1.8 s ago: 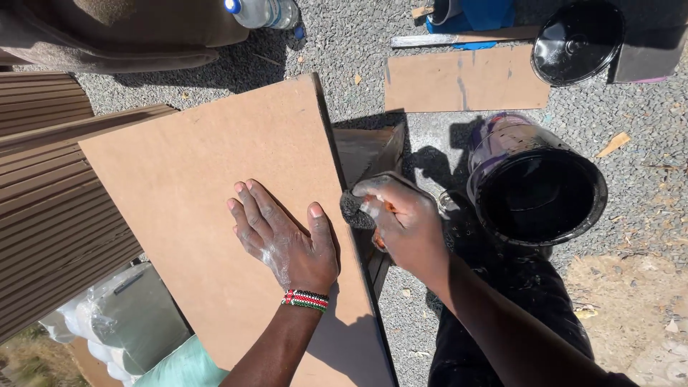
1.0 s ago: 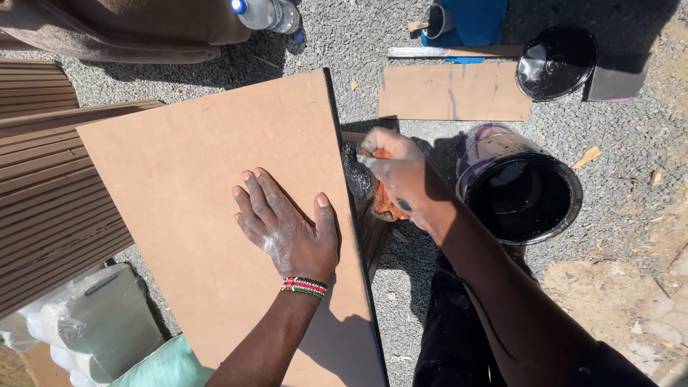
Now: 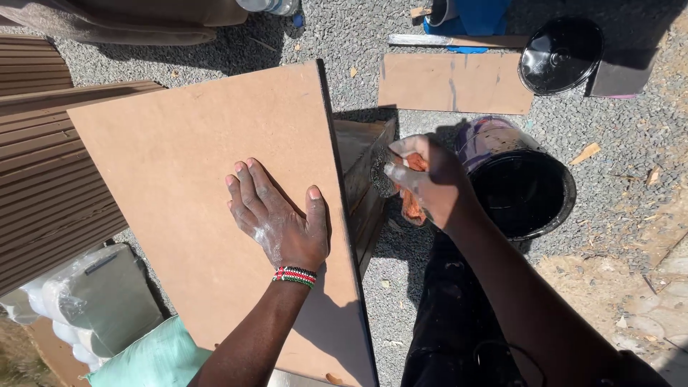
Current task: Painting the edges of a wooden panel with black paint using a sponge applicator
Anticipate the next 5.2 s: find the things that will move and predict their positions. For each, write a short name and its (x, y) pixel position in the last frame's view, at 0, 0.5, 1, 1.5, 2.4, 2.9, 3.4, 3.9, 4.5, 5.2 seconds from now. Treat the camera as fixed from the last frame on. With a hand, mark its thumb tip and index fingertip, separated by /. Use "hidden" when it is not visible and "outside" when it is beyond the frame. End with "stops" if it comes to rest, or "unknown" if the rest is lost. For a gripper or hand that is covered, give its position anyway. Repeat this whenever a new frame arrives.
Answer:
large tan wooden panel: (237, 213) (234, 205) (234, 205) (237, 206) (234, 212) (235, 218) (239, 213) (236, 220) (235, 214) (230, 199)
black-stained orange sponge applicator: (396, 181) (374, 227) (352, 85) (376, 241) (384, 213) (362, 23) (338, 227) (329, 61) (395, 269) (374, 238)
right hand: (389, 170)/(392, 151) (373, 214)/(384, 213) (356, 82)/(335, 52) (385, 237)/(385, 237) (370, 189)/(372, 208) (355, 15)/(379, 16) (335, 227)/(333, 229) (350, 42)/(329, 56) (386, 267)/(384, 255) (378, 228)/(379, 236)

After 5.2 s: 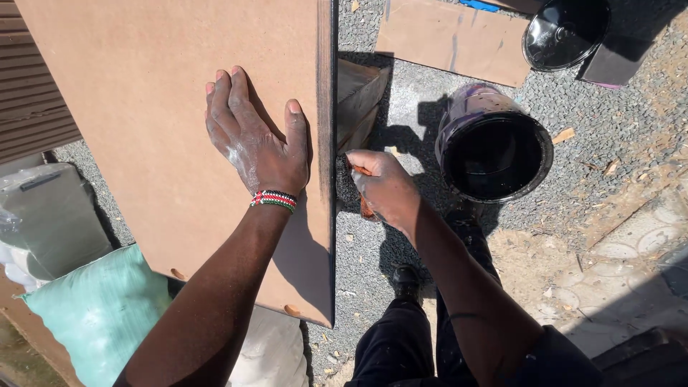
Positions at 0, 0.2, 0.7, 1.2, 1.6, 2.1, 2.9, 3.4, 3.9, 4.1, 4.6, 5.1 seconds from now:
large tan wooden panel: (199, 124) (203, 126) (215, 150) (213, 156) (185, 182) (203, 175) (248, 189) (248, 189) (248, 189) (248, 189) (248, 189) (224, 192)
black-stained orange sponge applicator: (350, 185) (351, 227) (338, 38) (348, 112) (418, 252) (493, 213) (489, 146) (478, 173) (487, 173) (487, 186) (491, 191) (475, 204)
left hand: (290, 104)/(237, 71) (290, 105)/(237, 73) (298, 103)/(242, 70) (340, 168)/(297, 114) (334, 202)/(303, 188) (357, 214)/(307, 174) (452, 232)/(439, 196) (447, 209)/(436, 187) (445, 202)/(442, 188) (458, 214)/(441, 186) (384, 215)/(381, 189) (373, 222)/(324, 182)
right hand: (355, 176)/(356, 183) (353, 220)/(339, 227) (348, 11)/(344, 3) (349, 96)/(361, 99) (417, 240)/(428, 207) (504, 205)/(496, 204) (494, 147)/(504, 140) (469, 162)/(472, 160) (506, 161)/(501, 163) (497, 171)/(499, 175) (499, 191)/(479, 175) (473, 196)/(454, 174)

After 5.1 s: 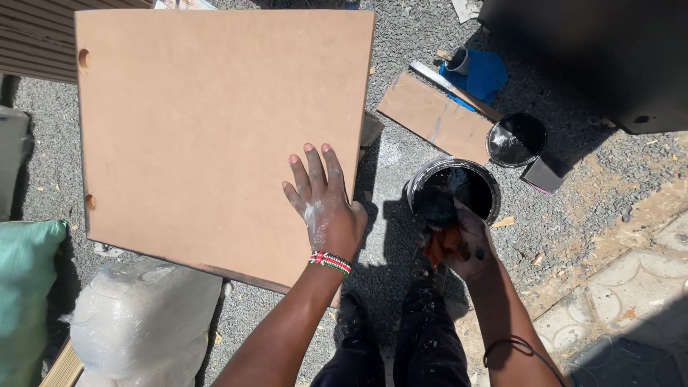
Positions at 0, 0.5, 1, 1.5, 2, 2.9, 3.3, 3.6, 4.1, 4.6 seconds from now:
large tan wooden panel: (220, 142) (228, 136) (231, 117) (224, 107) (222, 112) stops
black-stained orange sponge applicator: (439, 221) (374, 239) (362, 271) (353, 296) (357, 258) (360, 223) (351, 151) (375, 254) (353, 232) (358, 250)
left hand: (351, 207)/(326, 147) (318, 138)/(278, 102) (319, 121)/(276, 87) (317, 117)/(274, 84) (317, 120)/(272, 86) (320, 125)/(270, 86) stops
right hand: (439, 212)/(427, 194) (379, 238)/(381, 217) (357, 261)/(354, 247) (349, 295)/(352, 292) (356, 251)/(354, 250) (356, 214)/(359, 219) (355, 140)/(362, 139) (372, 245)/(371, 233) (351, 221)/(345, 202) (363, 233)/(356, 226)

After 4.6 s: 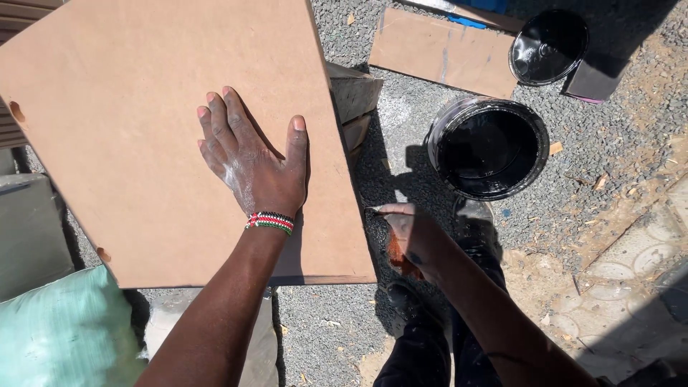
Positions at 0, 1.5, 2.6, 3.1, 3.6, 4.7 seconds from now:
black-stained orange sponge applicator: (387, 239) (415, 236) (364, 160) (405, 217) (434, 226) (494, 163)
left hand: (297, 119)/(225, 92) (294, 116)/(225, 91) (291, 116)/(228, 91) (292, 115)/(226, 90) (302, 129)/(254, 107) (444, 200)/(433, 181)
right hand: (388, 219)/(378, 211) (420, 234)/(419, 216) (369, 154)/(371, 154) (402, 211)/(397, 197) (440, 224)/(440, 221) (492, 150)/(497, 152)

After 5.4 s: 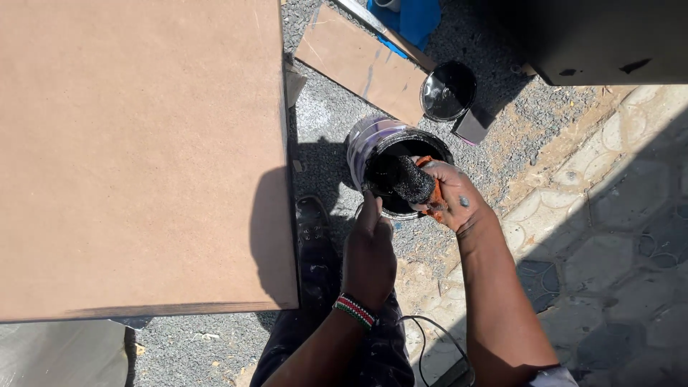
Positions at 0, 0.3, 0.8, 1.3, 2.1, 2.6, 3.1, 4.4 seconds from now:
large tan wooden panel: (102, 129) (102, 129) (102, 129) (23, 91) (44, 117) (37, 125) (51, 128) (42, 112)
black-stained orange sponge applicator: (415, 185) (406, 184) (388, 202) (381, 198) (303, 191) (322, 53) outside outside
left hand: (383, 218)/(373, 188) (351, 158)/(354, 132) (363, 184)/(361, 170) outside outside outside outside outside
right hand: (422, 173)/(416, 163) (407, 169)/(400, 164) (390, 179)/(387, 167) (399, 197)/(371, 170) (312, 185)/(308, 175) (338, 41)/(345, 39) outside outside

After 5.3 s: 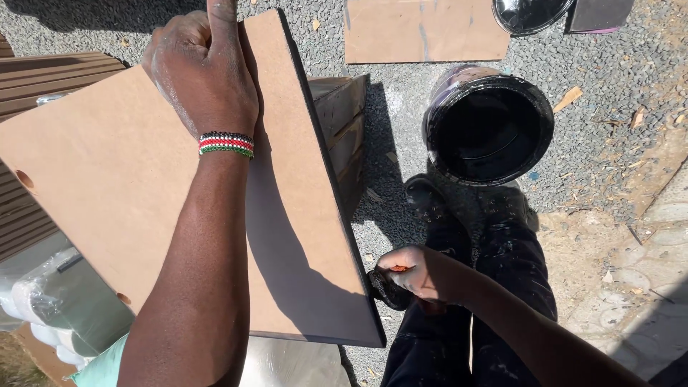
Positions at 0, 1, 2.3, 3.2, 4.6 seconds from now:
large tan wooden panel: (199, 204) (144, 217) (177, 222) (179, 213) (207, 254)
black-stained orange sponge applicator: (392, 288) hidden (373, 295) (370, 281) (387, 311)
left hand: outside/(199, 64) outside/(222, 53) (203, 4)/(223, 65) (287, 192)/(225, 176) (283, 184)/(225, 174)

